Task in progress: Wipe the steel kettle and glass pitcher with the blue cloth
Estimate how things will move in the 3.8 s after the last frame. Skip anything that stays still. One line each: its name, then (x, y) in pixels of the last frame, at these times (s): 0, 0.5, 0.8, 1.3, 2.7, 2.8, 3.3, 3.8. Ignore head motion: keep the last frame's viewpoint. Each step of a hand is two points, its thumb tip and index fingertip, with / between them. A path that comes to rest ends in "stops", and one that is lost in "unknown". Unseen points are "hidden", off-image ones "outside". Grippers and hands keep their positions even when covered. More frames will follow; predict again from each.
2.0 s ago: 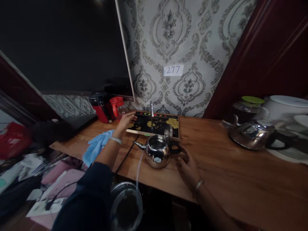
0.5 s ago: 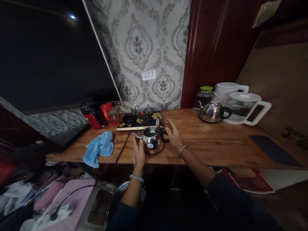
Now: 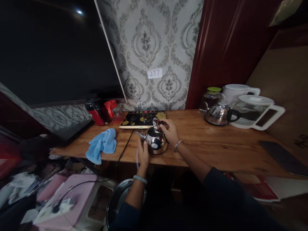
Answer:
small steel kettle with black handle: (156, 141) (155, 141) (155, 142) (156, 141) (163, 141) (164, 141) (162, 140) (170, 138)
blue cloth: (103, 144) (103, 144) (103, 144) (103, 144) (103, 144) (103, 144) (108, 142) (163, 139)
left hand: (145, 141)/(140, 135) (145, 141)/(142, 135) (145, 142)/(142, 136) (145, 142)/(143, 136) (113, 139)/(103, 134) (112, 140)/(104, 138) (109, 142)/(104, 140) (171, 147)/(162, 134)
right hand: (161, 125)/(158, 121) (155, 129)/(150, 127) (154, 130)/(150, 128) (170, 134)/(168, 130) (179, 137)/(178, 136) stops

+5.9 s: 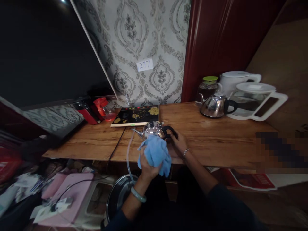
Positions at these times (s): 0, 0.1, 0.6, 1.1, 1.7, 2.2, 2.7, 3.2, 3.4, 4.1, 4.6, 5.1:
small steel kettle with black handle: (154, 132) (157, 132) (158, 133) (155, 132) (154, 136) (153, 136) (153, 136) (153, 135) (151, 137) (148, 136) (150, 137) (151, 138)
blue cloth: (155, 153) (148, 145) (147, 142) (154, 155) (181, 144) (196, 140) (192, 140) (192, 140) (190, 140) (162, 135) (168, 140) (159, 128)
left hand: (160, 157)/(151, 147) (150, 147)/(139, 139) (153, 147)/(149, 142) (163, 164)/(160, 154) (189, 155)/(188, 145) (178, 140)/(173, 131) (179, 136)/(175, 132) (164, 144)/(164, 149) (154, 145)/(155, 153) (152, 148)/(156, 156) (152, 148)/(156, 157) (144, 146)/(148, 157)
right hand: (170, 133)/(168, 132) (170, 133)/(168, 131) (170, 134)/(168, 131) (170, 133)/(169, 131) (179, 158)/(179, 146) (197, 138)/(200, 135) (192, 140)/(195, 135) (193, 140)/(196, 136) (189, 141)/(194, 134) (162, 134)/(160, 129) (169, 137)/(168, 133) (156, 124)/(155, 122)

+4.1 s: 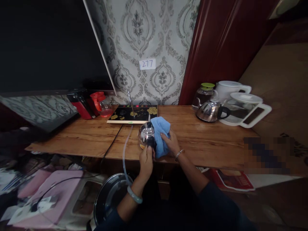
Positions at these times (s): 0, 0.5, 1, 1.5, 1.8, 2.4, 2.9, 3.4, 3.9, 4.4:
blue cloth: (161, 134) (166, 140) (159, 128) (164, 133) (167, 139) (155, 134) (164, 140) (170, 135) (166, 136) (168, 141)
left hand: (151, 146)/(154, 155) (152, 146)/(154, 155) (143, 143)/(145, 155) stops
right hand: (161, 133)/(159, 128) (167, 137)/(166, 133) (156, 123)/(154, 121) (164, 129)/(163, 131) (167, 137)/(166, 135) (155, 143)/(156, 130) (162, 148)/(163, 137) (169, 134)/(169, 130) (165, 128)/(163, 131) (168, 137)/(166, 134)

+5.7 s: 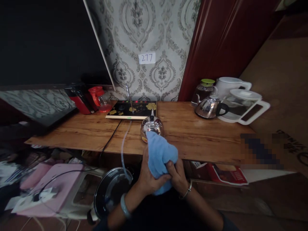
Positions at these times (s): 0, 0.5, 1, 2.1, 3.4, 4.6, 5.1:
small steel kettle with black handle: (152, 128) (152, 128) (153, 128) (158, 129) (155, 131) (158, 128) (172, 123)
blue cloth: (160, 158) (137, 137) (140, 140) (146, 132) (116, 137) (112, 138) (112, 138)
left hand: (168, 175)/(152, 146) (141, 138)/(135, 131) (142, 139)/(138, 135) (146, 118)/(147, 119) (119, 131)/(118, 126) (158, 138)/(149, 124) (172, 133)/(162, 118)
right hand: (167, 159)/(161, 150) (163, 143)/(159, 136) (151, 143)/(148, 138) (161, 140)/(158, 137) (162, 140)/(159, 140) (167, 135)/(168, 140) (185, 133)/(185, 130)

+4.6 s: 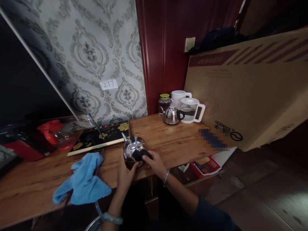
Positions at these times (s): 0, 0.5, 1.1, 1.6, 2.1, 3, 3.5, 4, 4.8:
small steel kettle with black handle: (134, 150) (146, 140) (151, 132) (150, 125) (151, 118) (151, 112) (153, 115) stops
left hand: (137, 161)/(124, 149) (149, 150)/(136, 138) (143, 148)/(138, 136) (138, 159)/(139, 153) (139, 162)/(140, 155) (138, 163)/(139, 155) (141, 164)/(142, 156) (144, 166)/(143, 158) (53, 148)/(48, 145)
right hand: (142, 156)/(145, 160) (158, 147)/(158, 144) (147, 149)/(144, 140) (147, 139)/(144, 132) (150, 129)/(147, 122) (150, 122)/(148, 115) (151, 128)/(151, 121) (149, 150)/(148, 146) (151, 160)/(146, 152)

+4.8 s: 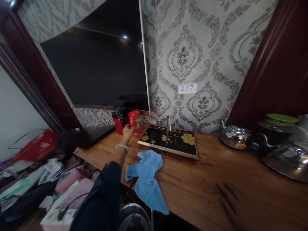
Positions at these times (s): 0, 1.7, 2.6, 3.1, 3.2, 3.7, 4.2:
glass pitcher with red lid and handle: (136, 123) hidden (193, 161) (199, 157) (200, 157) (199, 163) (196, 166)
right hand: (221, 200)/(213, 181) (220, 195)/(216, 183) (234, 193)/(223, 167) (245, 188)/(235, 164) (246, 188)/(235, 164) (221, 181)/(214, 169) (211, 185)/(205, 176)

